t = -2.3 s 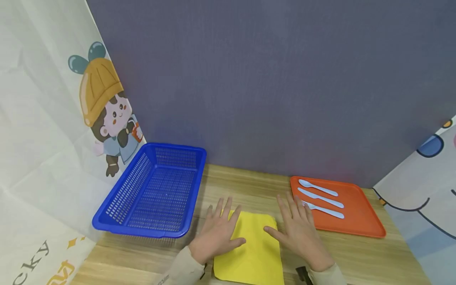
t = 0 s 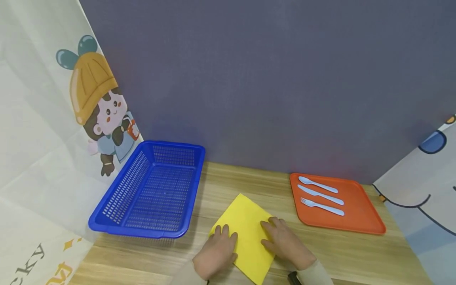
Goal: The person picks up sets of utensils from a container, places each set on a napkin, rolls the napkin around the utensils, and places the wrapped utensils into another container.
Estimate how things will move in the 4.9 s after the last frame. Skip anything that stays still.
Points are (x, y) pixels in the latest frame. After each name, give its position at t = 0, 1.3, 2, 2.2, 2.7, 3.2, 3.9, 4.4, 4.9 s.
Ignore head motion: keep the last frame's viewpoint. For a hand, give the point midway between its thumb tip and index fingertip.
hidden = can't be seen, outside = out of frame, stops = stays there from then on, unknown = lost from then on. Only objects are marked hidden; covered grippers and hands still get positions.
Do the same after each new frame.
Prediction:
yellow napkin: (249, 237) (251, 231) (249, 224) stops
light blue plastic fork: (322, 207) (322, 207) (322, 207) (322, 207) (316, 204) (316, 204) (308, 199) (285, 194) (267, 201)
left hand: (236, 251) (238, 238) (249, 234) (265, 234) (304, 239) (309, 238) (291, 232) (246, 230) (234, 231)
right hand: (264, 235) (268, 233) (274, 227) (288, 218) (322, 205) (323, 208) (314, 202) (291, 202) (269, 206)

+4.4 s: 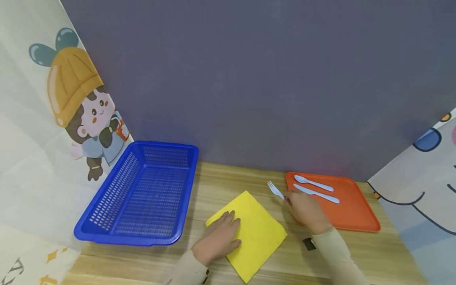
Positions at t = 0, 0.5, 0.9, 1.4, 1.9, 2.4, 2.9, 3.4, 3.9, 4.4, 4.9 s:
light blue plastic fork: (281, 196) (263, 203) (247, 207) (240, 210) stops
left hand: (242, 233) (229, 234) (228, 235) (228, 235) (228, 235) (228, 235) (228, 235) (245, 231) (283, 234) (307, 238) (307, 237)
right hand: (287, 203) (265, 207) (250, 210) (242, 213) (242, 214) (241, 214) (243, 213) (261, 208) (294, 205) (319, 198) (322, 195)

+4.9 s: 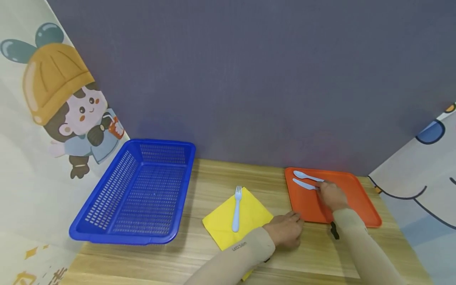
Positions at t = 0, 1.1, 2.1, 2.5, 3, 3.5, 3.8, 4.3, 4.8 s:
light blue plastic knife: (311, 187) (310, 189) (269, 203) (254, 208) (245, 206) stops
left hand: (305, 233) (302, 235) (238, 223) (226, 228) (225, 231) (225, 230) stops
right hand: (320, 191) (321, 196) (274, 209) (259, 214) (252, 212) (250, 213) (249, 212) (248, 211) (252, 209)

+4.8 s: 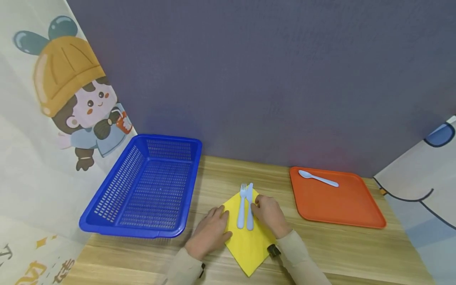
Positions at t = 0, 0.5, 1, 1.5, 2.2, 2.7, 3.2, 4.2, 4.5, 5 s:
light blue plastic spoon: (318, 178) (318, 178) (317, 177) (316, 177) (312, 174) (288, 190) (264, 202) (254, 206) (255, 206) (259, 205)
left hand: (232, 224) (275, 222) (308, 227) (309, 231) (296, 223) (252, 217) (231, 226) (231, 228) (230, 228) (229, 240)
right hand: (256, 207) (288, 195) (323, 181) (323, 181) (317, 179) (293, 196) (269, 206) (259, 210) (260, 210) (267, 222)

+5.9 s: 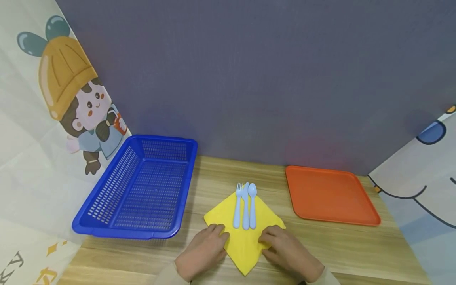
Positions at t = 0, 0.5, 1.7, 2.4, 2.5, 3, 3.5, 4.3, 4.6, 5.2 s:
yellow napkin: (245, 230) (246, 229) (246, 214) stops
left hand: (226, 248) (227, 240) (223, 219) (217, 217) (217, 216) (248, 231) (254, 236) (254, 236) unknown
right hand: (263, 250) (263, 244) (271, 228) (271, 226) (271, 226) (271, 226) (272, 220) (270, 221) (273, 226) (267, 223)

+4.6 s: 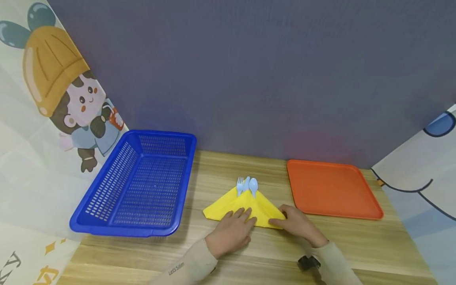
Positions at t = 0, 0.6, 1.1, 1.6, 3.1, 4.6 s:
yellow napkin: (247, 207) (246, 207) (240, 205) (239, 205) (235, 206) (231, 207)
right hand: (274, 222) (268, 219) (258, 211) (255, 214) (248, 214) (236, 218)

